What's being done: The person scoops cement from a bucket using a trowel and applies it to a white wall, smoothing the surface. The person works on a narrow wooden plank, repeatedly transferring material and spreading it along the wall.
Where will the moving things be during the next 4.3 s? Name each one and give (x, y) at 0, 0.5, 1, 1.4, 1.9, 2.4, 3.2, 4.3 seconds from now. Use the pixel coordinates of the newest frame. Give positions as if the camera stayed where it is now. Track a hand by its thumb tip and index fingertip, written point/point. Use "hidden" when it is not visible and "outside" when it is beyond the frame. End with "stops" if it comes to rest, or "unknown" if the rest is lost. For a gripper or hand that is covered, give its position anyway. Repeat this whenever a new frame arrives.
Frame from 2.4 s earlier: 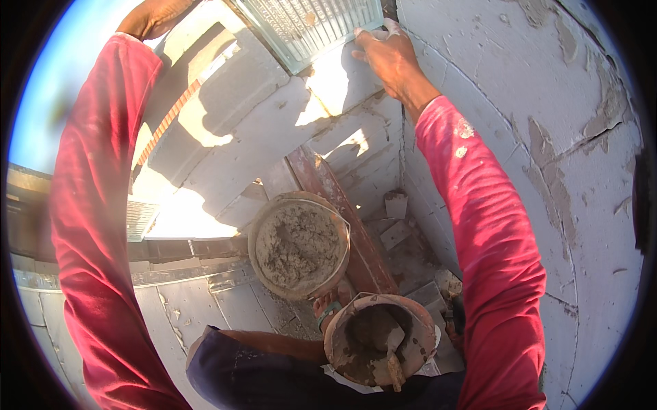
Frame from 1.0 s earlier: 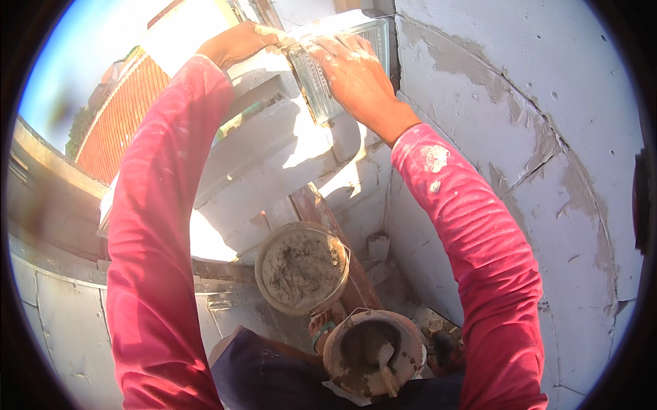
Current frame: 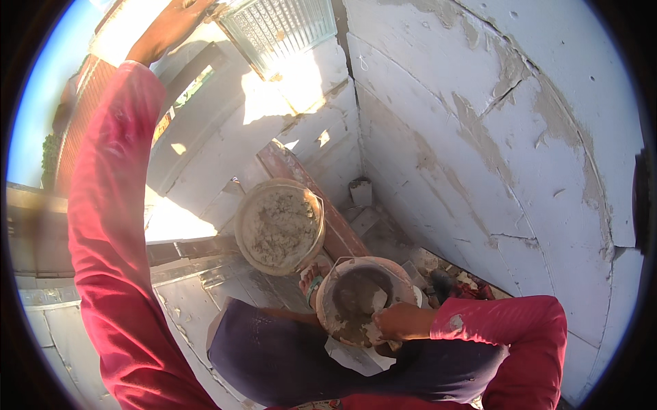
cement trowel with wooden handle: (378, 311) (378, 314) (341, 315) (214, 76) (184, 10) outside (201, 104) (338, 323)
left hand: (217, 3)/(212, 4) (253, 13)/(242, 2) (276, 6)/outside (272, 28)/outside (273, 30)/outside (277, 33)/(276, 3) (274, 31)/(272, 2) (275, 39)/outside
right hand: (384, 330)/(385, 319) (377, 340)/(390, 313) (370, 357)/(375, 344) (133, 147)/(169, 168) (125, 29)/(145, 47) (131, 14)/(145, 32) (60, 232)/(165, 210) outside/(324, 374)

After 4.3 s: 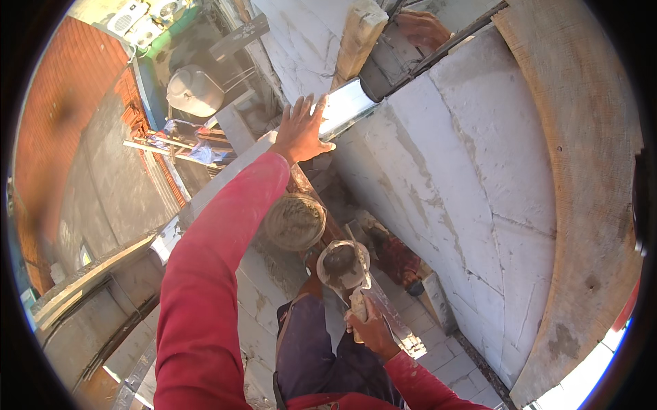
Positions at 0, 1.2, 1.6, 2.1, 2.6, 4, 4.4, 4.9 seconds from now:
cement trowel with wooden handle: (362, 282) (399, 309) (419, 319) (438, 332) (431, 337) (385, 296) (394, 299) (368, 309)
small pinkish cement bucket: (343, 264) (343, 264) (343, 264) (343, 264) (343, 264) (344, 262) (351, 266) (352, 303)
left hand: (332, 145)/(324, 95) (304, 327)/(281, 314) (302, 347)/(287, 337) (300, 347)/(290, 338) (298, 343)/(292, 336) (333, 261)/(323, 254) (336, 269)/(327, 259) (333, 311)/(328, 301)
right hand: (349, 315)/(356, 298) (389, 334)/(391, 323) (407, 332)/(408, 315) (421, 331)/(421, 311) (416, 332)/(415, 315) (391, 315)/(397, 304) (395, 314)/(400, 302) (381, 316)/(382, 302)

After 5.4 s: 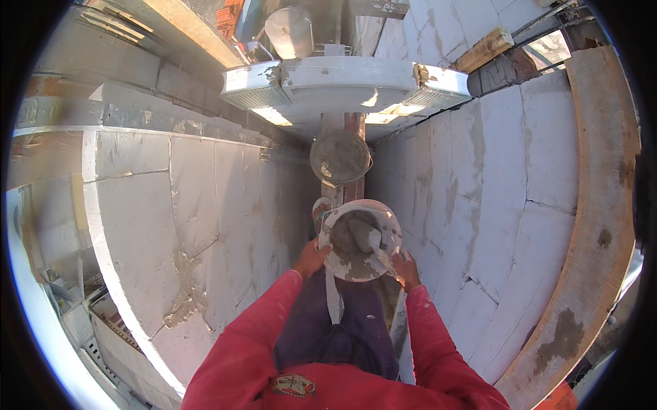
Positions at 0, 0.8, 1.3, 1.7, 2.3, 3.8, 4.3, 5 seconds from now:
cement trowel with wooden handle: (376, 246) (366, 220) (358, 220) stops
small pinkish cement bucket: (359, 240) (356, 215) (347, 215) stops
left hand: (331, 247)/(331, 238) (326, 222)/(319, 211) (326, 226)/(314, 211) (309, 245)/(303, 239) (316, 262)/(312, 259) (304, 240)/(304, 238) (213, 81)/(205, 84) (214, 77)/(213, 74)
right hand: (393, 255)/(396, 250) (369, 231)/(377, 225) (379, 219)/(388, 213) (277, 113)/(279, 110) (213, 72)/(215, 69) (219, 81)/(224, 76) (229, 75)/(229, 69) (211, 75)/(220, 70)

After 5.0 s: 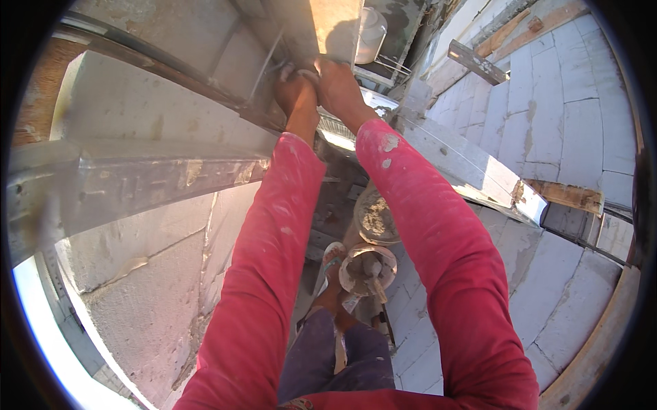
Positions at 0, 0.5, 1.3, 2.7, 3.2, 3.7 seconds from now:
left hand: (300, 72)/(298, 65) (289, 85)/(283, 76) (292, 75)/(288, 65) (270, 70)/(267, 60) (290, 69)/(289, 61) (356, 91)/(361, 84)

